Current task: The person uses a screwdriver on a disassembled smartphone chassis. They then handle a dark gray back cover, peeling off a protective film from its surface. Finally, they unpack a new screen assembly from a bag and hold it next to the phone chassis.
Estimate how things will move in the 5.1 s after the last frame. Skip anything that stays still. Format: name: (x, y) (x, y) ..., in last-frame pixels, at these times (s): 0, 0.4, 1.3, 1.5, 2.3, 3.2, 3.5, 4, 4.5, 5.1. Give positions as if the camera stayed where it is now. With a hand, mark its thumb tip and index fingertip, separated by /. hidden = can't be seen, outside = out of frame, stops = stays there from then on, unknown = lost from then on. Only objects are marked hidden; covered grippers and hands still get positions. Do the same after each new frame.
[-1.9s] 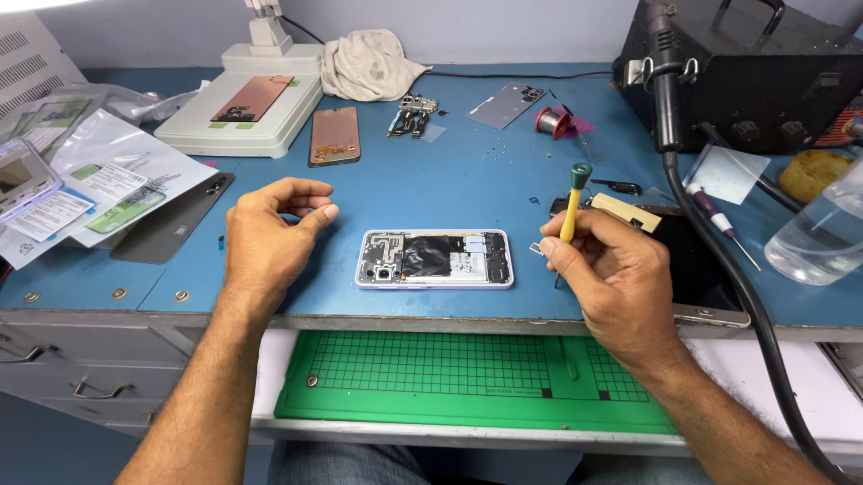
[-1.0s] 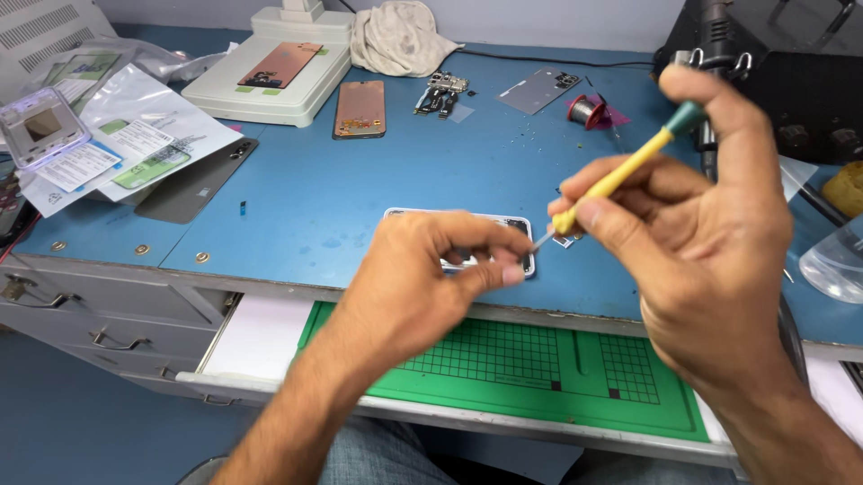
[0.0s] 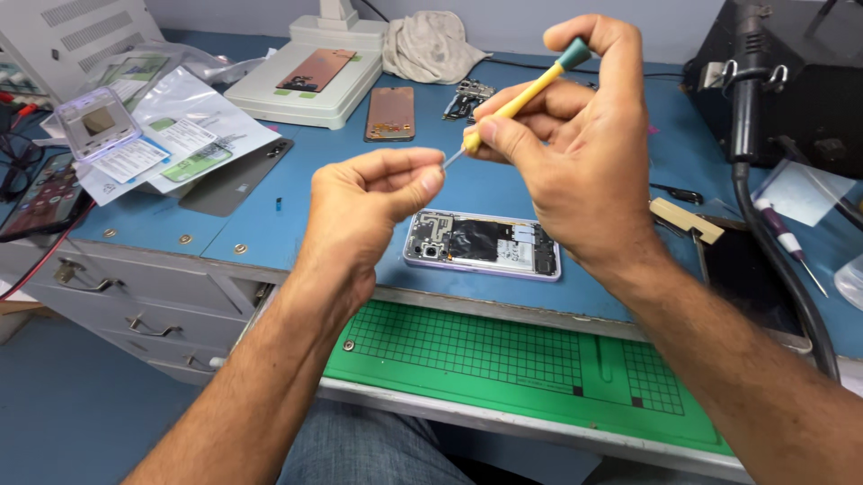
yellow screwdriver with green cap: (514, 105) (513, 115) (437, 164) (431, 169) (433, 174) (422, 178) (417, 173) (422, 138) (425, 165) (425, 165)
dark gray phone back cover: (237, 179) (237, 179) (237, 179) (237, 179) (237, 179) (237, 179) (236, 165) (245, 169) (332, 140) (395, 190)
left hand: (438, 176)/(436, 158) (431, 165)/(423, 141) (413, 229)/(434, 204) (414, 231)/(433, 205) (431, 269)/(398, 160) (281, 193)/(281, 163) (242, 190)/(206, 181) (261, 200)/(206, 184) (357, 178)/(358, 167) (453, 196)/(455, 197)
right hand: (489, 112)/(549, 37) (496, 117)/(554, 68) (443, 180)/(436, 122) (442, 188)/(427, 128) (425, 169)/(426, 123) (420, 161)/(408, 119) (419, 168)/(396, 111) (429, 153)/(423, 136) (444, 167)/(427, 174) (503, 229)/(497, 189)

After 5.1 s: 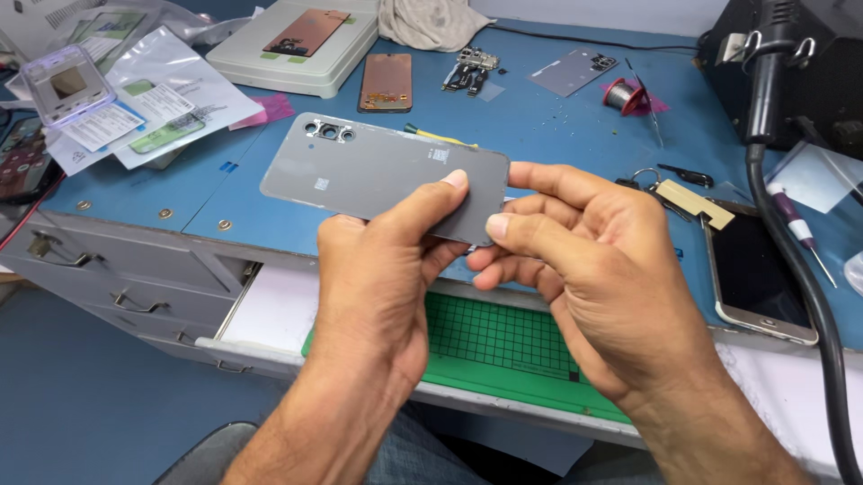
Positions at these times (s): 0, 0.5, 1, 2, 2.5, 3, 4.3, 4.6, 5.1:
dark gray phone back cover: (386, 178) (399, 182) (375, 194) (407, 275) (448, 284) (487, 238) (550, 220) (569, 233) (594, 220)
left hand: (452, 181)/(454, 182) (483, 181)/(483, 180) (477, 174)/(471, 170) (552, 238)/(540, 212) (586, 249)/(581, 218) (622, 238)/(618, 218) (685, 245)/(685, 234) (712, 256)/(709, 240) (734, 274)/(728, 266)
right hand: (506, 219)/(499, 174) (521, 202)/(520, 153) (540, 172)/(508, 145) (595, 202)/(570, 160) (630, 210)/(602, 166) (676, 252)/(658, 178) (721, 231)/(697, 181) (774, 197)/(713, 182) (791, 205)/(739, 196)

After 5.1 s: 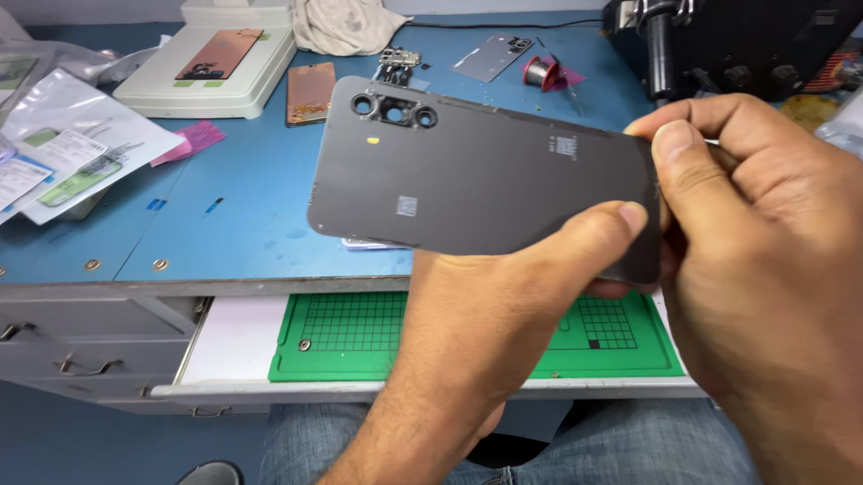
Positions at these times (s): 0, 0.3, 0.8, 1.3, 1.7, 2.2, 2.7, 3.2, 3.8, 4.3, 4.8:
dark gray phone back cover: (483, 179) (469, 176) (464, 175) (484, 176) (498, 166) (494, 173) (522, 177) (542, 184) (548, 167) (553, 176) (560, 172)
left hand: (625, 210)/(625, 204) (612, 197)/(623, 186) (598, 200)/(605, 184) (620, 214)/(624, 205) (644, 222)/(644, 219) (647, 210)/(647, 207) (671, 232)/(671, 246) (691, 245)/(687, 237) (688, 221)/(692, 212) (696, 237)/(703, 240) (674, 238)/(661, 250)
right hand: (669, 138)/(631, 139) (649, 161)/(622, 131) (644, 161)/(613, 130) (656, 160)/(616, 133) (721, 153)/(663, 121) (712, 150)/(665, 125) (716, 139)/(666, 178) (750, 197)/(713, 199) (809, 178)/(720, 200) (788, 170)/(758, 241) (754, 190)/(754, 264)

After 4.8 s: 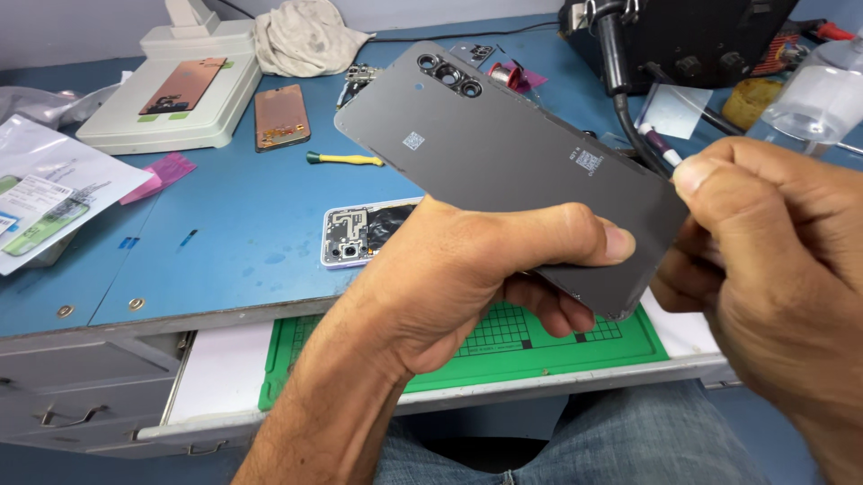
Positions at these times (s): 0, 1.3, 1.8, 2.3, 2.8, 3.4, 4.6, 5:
dark gray phone back cover: (510, 176) (567, 166) (582, 168) (591, 172) (563, 182) (552, 179) stops
left hand: (612, 233)/(607, 244) (626, 169)/(606, 161) (636, 174)/(620, 162) (636, 182)/(620, 164) (610, 198)/(596, 183) (595, 195)/(583, 178) (590, 192)/(582, 183) (595, 202)/(586, 189)
right hand: (693, 178)/(700, 249) (694, 232)/(678, 286) (694, 231)/(660, 277) (684, 243)/(699, 299) (653, 246)/(650, 292) (640, 229)/(641, 289) (636, 215)/(625, 267) (639, 229)/(619, 259)

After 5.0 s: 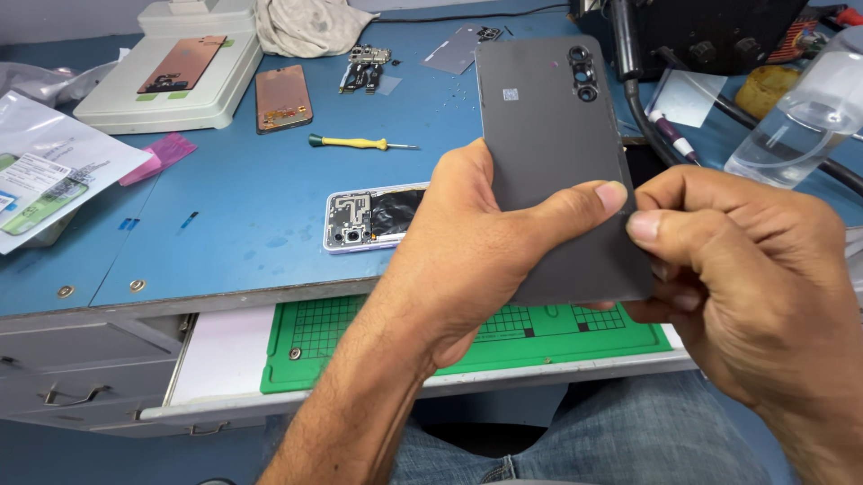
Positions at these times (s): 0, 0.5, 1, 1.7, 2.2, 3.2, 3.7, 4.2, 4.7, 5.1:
dark gray phone back cover: (561, 170) (550, 166) (564, 170) (548, 171) (549, 167) (551, 178) (543, 190) (524, 194) (505, 196) (514, 195)
left hand: (611, 191)/(599, 178) (591, 181)/(581, 167) (605, 191)/(604, 181) (591, 194)/(594, 188) (588, 194)/(590, 193) (587, 200)/(586, 198) (584, 210)/(589, 213) (559, 219)/(570, 215) (540, 218)/(544, 214) (553, 219)/(562, 218)
right hand: (653, 220)/(632, 251) (653, 210)/(609, 227) (657, 192)/(631, 245) (648, 181)/(613, 240) (637, 180)/(605, 226) (668, 188)/(614, 211) (621, 189)/(612, 234) (597, 197)/(593, 239) (609, 189)/(570, 213) (589, 185)/(584, 235)

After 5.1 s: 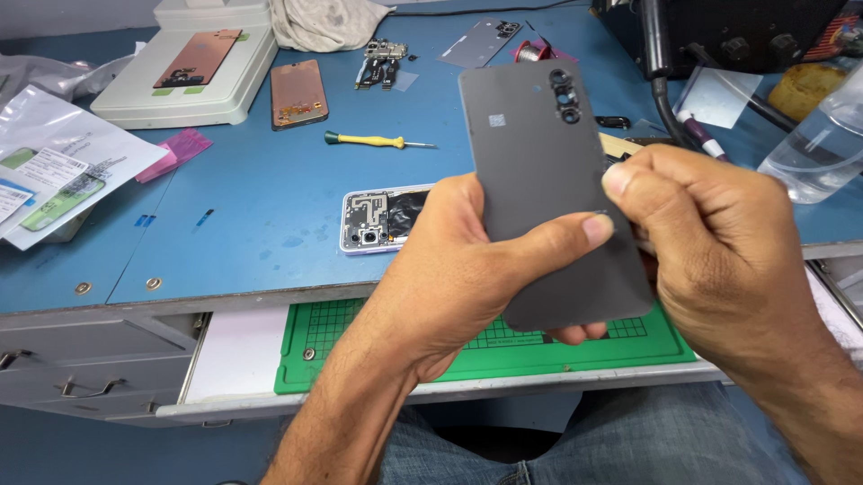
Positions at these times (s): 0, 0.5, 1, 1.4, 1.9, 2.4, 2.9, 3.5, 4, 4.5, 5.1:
dark gray phone back cover: (550, 195) (552, 184) (559, 185) (563, 196) (559, 202) (556, 204) (562, 197) (551, 222) (554, 233) (549, 233) (561, 249)
left hand: (597, 223)/(603, 222) (602, 217)/(607, 214) (607, 215)/(611, 217) (615, 224)/(618, 231) (610, 235)/(611, 238) (608, 241)/(609, 239) (609, 237)/(609, 246) (586, 180)/(578, 177) (583, 185)/(587, 180) (586, 189)/(586, 179) (594, 203)/(590, 190)
right hand: (629, 187)/(619, 239) (635, 178)/(631, 218) (667, 156)/(610, 185) (638, 165)/(641, 226) (632, 182)/(626, 230) (633, 182)/(616, 208) (670, 156)/(598, 178) (621, 198)/(618, 232) (642, 192)/(599, 207) (618, 179)/(619, 230) (618, 183)/(613, 233)

